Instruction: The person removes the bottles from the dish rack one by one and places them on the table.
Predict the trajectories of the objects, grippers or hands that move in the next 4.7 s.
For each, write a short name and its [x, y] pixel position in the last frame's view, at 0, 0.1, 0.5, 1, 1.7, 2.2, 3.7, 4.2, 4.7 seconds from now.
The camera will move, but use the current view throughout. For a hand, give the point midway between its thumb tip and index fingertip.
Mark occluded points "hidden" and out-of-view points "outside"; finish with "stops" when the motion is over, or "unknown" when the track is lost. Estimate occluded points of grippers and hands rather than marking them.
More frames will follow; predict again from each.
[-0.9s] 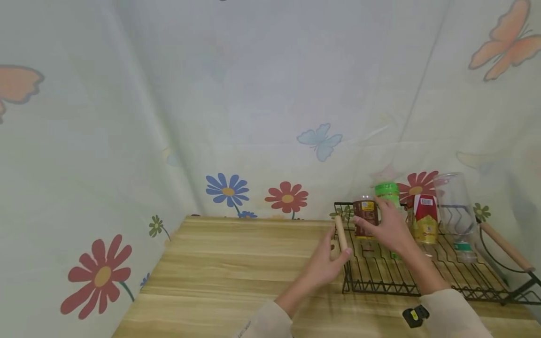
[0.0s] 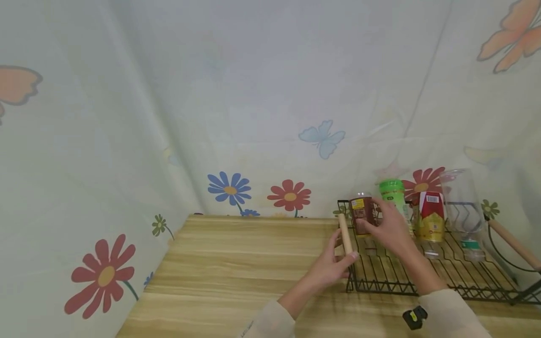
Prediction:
plastic bottle with brown label: [363, 218] [362, 218] [358, 219] [357, 218] [357, 218] [357, 219] [358, 212] [345, 208] [330, 217]
left hand: [341, 237] [341, 237] [341, 238] [341, 239] [342, 239] [342, 239] [326, 238] [300, 218] [307, 211]
right hand: [358, 208] [357, 210] [353, 216] [353, 221] [352, 224] [352, 224] [353, 213] [344, 210] [330, 220]

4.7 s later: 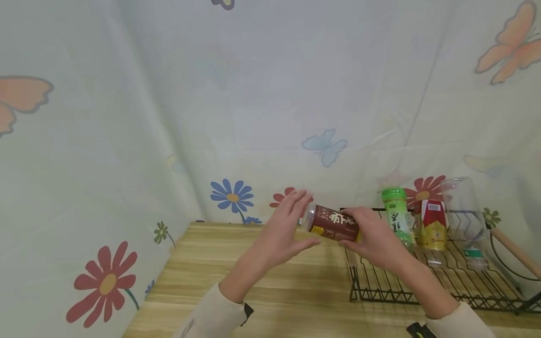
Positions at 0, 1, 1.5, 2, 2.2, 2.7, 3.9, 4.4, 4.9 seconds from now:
plastic bottle with brown label: [334, 223] [325, 234] [326, 233] [325, 235] [324, 235] [323, 237] [294, 226] [273, 214] [244, 204]
left hand: [311, 217] [314, 232] [314, 232] [314, 233] [314, 234] [313, 236] [287, 227] [269, 217] [242, 205]
right hand: [334, 226] [321, 234] [322, 233] [321, 235] [320, 236] [320, 237] [346, 212] [366, 203] [379, 200]

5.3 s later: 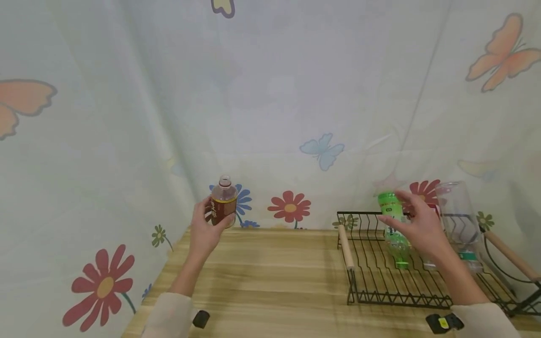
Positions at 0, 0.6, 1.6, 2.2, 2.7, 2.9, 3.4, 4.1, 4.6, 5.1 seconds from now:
plastic bottle with brown label: [223, 204] [208, 215] [207, 231] [206, 236] stops
green plastic bottle: [395, 228] [395, 228] [391, 227] [387, 227] [380, 227] [380, 228] [388, 227] stops
left hand: [220, 204] [204, 216] [203, 231] [203, 235] stops
right hand: [380, 203] [383, 209] [379, 214] [379, 216] [379, 216] [380, 216] [380, 217] [379, 219] [381, 220] [382, 224]

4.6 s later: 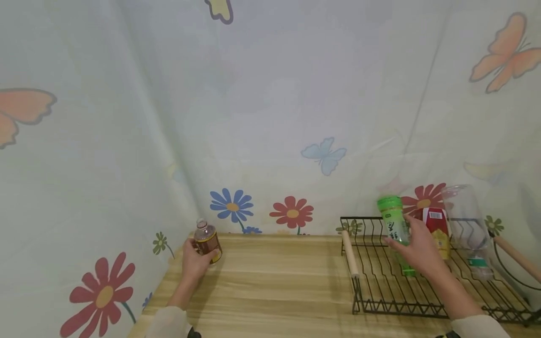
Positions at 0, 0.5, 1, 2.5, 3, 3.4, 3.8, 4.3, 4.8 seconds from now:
green plastic bottle: [396, 232] [395, 232] [394, 231] [384, 213] [352, 224] [335, 241] [331, 250] stops
left hand: [205, 243] [204, 243] [205, 243] [260, 212] [296, 225] [312, 234] [314, 246] [314, 250] [314, 252]
right hand: [385, 225] [387, 229] [391, 233] [384, 224] [360, 229] [344, 244] [334, 251] [331, 251] [327, 252]

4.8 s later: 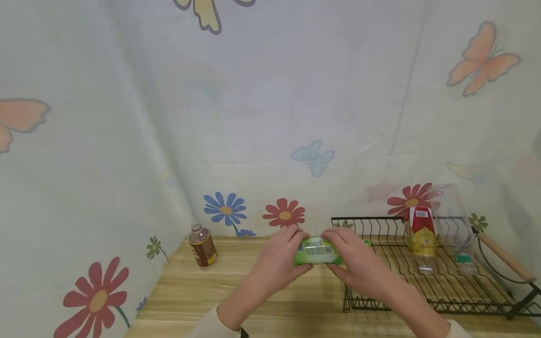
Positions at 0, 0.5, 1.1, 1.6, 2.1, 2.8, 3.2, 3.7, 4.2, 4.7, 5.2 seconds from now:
green plastic bottle: [320, 251] [319, 253] [319, 251] [318, 250] [315, 249] [277, 232] [262, 228] [241, 226] [229, 229] [225, 233] [227, 239]
left hand: [305, 251] [305, 252] [305, 251] [303, 250] [300, 249] [265, 236] [249, 233] [236, 229] [227, 230] [223, 236] [222, 241]
right hand: [317, 250] [316, 253] [315, 251] [315, 250] [316, 245] [349, 223] [367, 220] [381, 218] [395, 218] [408, 219] [411, 224]

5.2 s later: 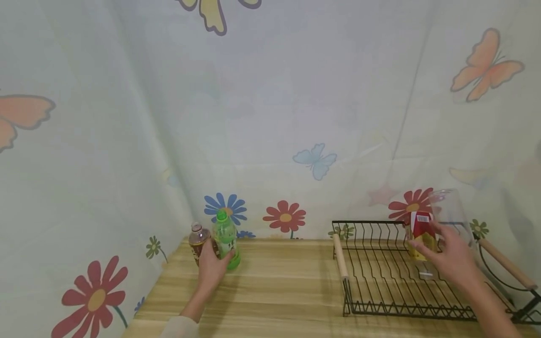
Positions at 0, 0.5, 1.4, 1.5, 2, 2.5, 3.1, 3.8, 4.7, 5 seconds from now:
bottle with red and yellow label: [423, 236] [424, 236] [424, 235] [424, 235] [419, 237] [421, 237] [420, 235] [421, 234] [397, 219] [382, 214]
left hand: [222, 242] [224, 243] [224, 242] [224, 242] [225, 242] [226, 243] [226, 243] [225, 236] [230, 213] [249, 213]
right hand: [412, 228] [411, 234] [416, 235] [416, 235] [416, 232] [415, 235] [413, 242] [413, 242] [391, 225] [377, 224]

